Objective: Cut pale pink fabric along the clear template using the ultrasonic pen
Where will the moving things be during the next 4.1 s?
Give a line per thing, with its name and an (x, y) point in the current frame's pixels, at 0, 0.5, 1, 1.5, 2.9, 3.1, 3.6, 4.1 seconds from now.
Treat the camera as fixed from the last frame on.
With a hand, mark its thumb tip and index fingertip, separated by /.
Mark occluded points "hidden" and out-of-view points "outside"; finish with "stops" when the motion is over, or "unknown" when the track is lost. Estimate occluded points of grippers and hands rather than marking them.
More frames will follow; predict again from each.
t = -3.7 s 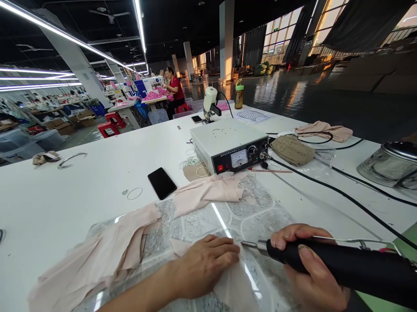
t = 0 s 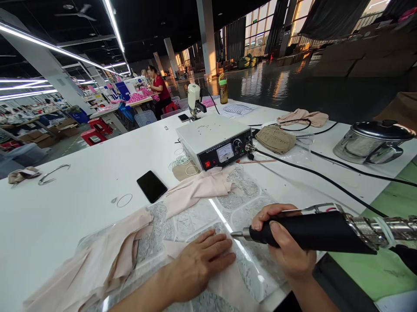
black ultrasonic pen: (308, 232) (318, 247) (314, 247) (322, 254) (338, 276) (337, 277) (330, 275) (327, 273)
pale pink fabric piece: (222, 274) (221, 275) (221, 276) (222, 277) (225, 281) stops
left hand: (221, 264)/(235, 257) (218, 266)/(236, 260) (217, 264)/(235, 259) (216, 266)/(235, 261) (225, 277)/(235, 269) (225, 279)/(236, 271) (226, 281)/(237, 272) (226, 282)/(239, 273)
right hand: (273, 218)/(273, 217) (282, 231)/(280, 228) (274, 232)/(276, 232) (283, 238)/(282, 236) (300, 258)/(293, 254) (300, 260)/(295, 255) (290, 254)/(288, 251) (283, 253)/(285, 254)

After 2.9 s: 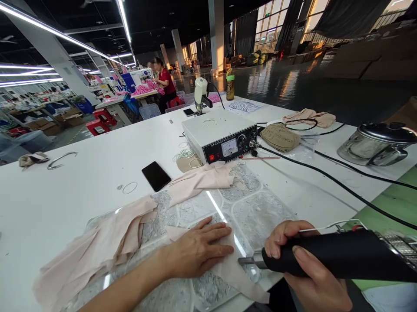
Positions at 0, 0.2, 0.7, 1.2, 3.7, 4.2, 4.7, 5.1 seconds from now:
black ultrasonic pen: (329, 257) (328, 256) (322, 254) (319, 252) hidden hidden hidden (332, 268)
pale pink fabric piece: (223, 263) (224, 264) (223, 263) (223, 263) (215, 245) stops
left hand: (224, 259)/(233, 253) (224, 261)/(234, 255) (224, 262)/(234, 256) (224, 263)/(236, 257) (240, 305)/(244, 280) (241, 306)/(245, 281) (240, 307)/(245, 281) (235, 309)/(244, 284)
right hand: (295, 241)/(290, 238) (295, 242)/(291, 239) (286, 237)/(285, 235) (280, 236)/(281, 237) unknown

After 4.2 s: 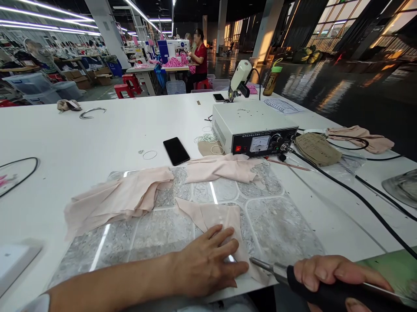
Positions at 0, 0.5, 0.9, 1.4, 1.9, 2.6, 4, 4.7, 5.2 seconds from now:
black ultrasonic pen: hidden hidden (375, 291) (367, 281) (350, 257) (348, 255) (384, 308) (362, 289) (359, 288)
left hand: (238, 286)/(246, 268) (237, 287)/(246, 268) (231, 286)/(245, 269) (237, 291)/(245, 269) (235, 279)/(244, 254) (235, 284)/(243, 258) (237, 285)/(246, 259) stops

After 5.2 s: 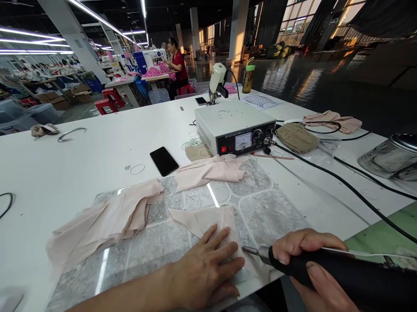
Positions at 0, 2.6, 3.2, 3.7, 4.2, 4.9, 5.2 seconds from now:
black ultrasonic pen: (340, 274) hidden hidden (367, 245) (333, 204) (328, 199) (326, 198)
pale pink fabric piece: hidden (199, 202) (210, 215) (221, 237) (224, 230) (228, 232) (228, 231)
left hand: (239, 293)/(244, 264) (216, 192)/(215, 186) (235, 247)/(242, 230) (236, 220)/(242, 214) (231, 211)/(233, 209) (230, 219)/(239, 209) (230, 219)/(238, 208)

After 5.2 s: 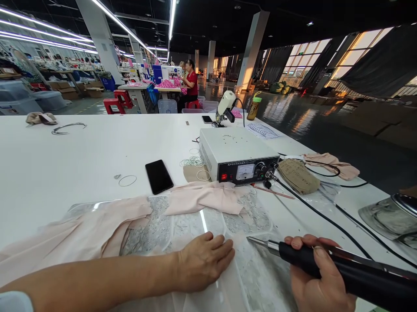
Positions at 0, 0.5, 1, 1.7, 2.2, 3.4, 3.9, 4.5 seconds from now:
black ultrasonic pen: (342, 270) (346, 272) (342, 269) (339, 265) (334, 263) (339, 268) stops
right hand: (314, 245)/(321, 245) (317, 245)/(324, 245) (315, 243)/(319, 244) (306, 241)/(314, 245) (307, 241)/(314, 241) (309, 244)/(314, 245) (308, 243)/(315, 243) (306, 243)/(313, 242)

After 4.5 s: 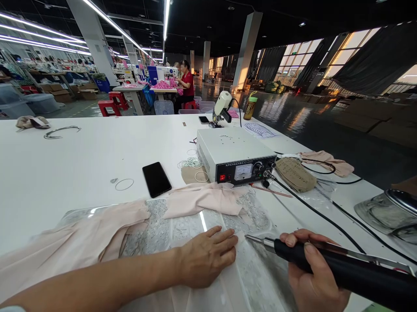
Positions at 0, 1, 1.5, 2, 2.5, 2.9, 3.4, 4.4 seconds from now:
black ultrasonic pen: (338, 267) (334, 262) (331, 259) (332, 258) (340, 267) (340, 266) (338, 269) (323, 265)
right hand: (307, 243)/(313, 241) (301, 238)/(310, 240) (297, 235)/(305, 235) (299, 235)/(305, 237) (304, 241)/(310, 241) (305, 241)/(311, 241) (307, 242)/(316, 241) (290, 240)/(296, 240)

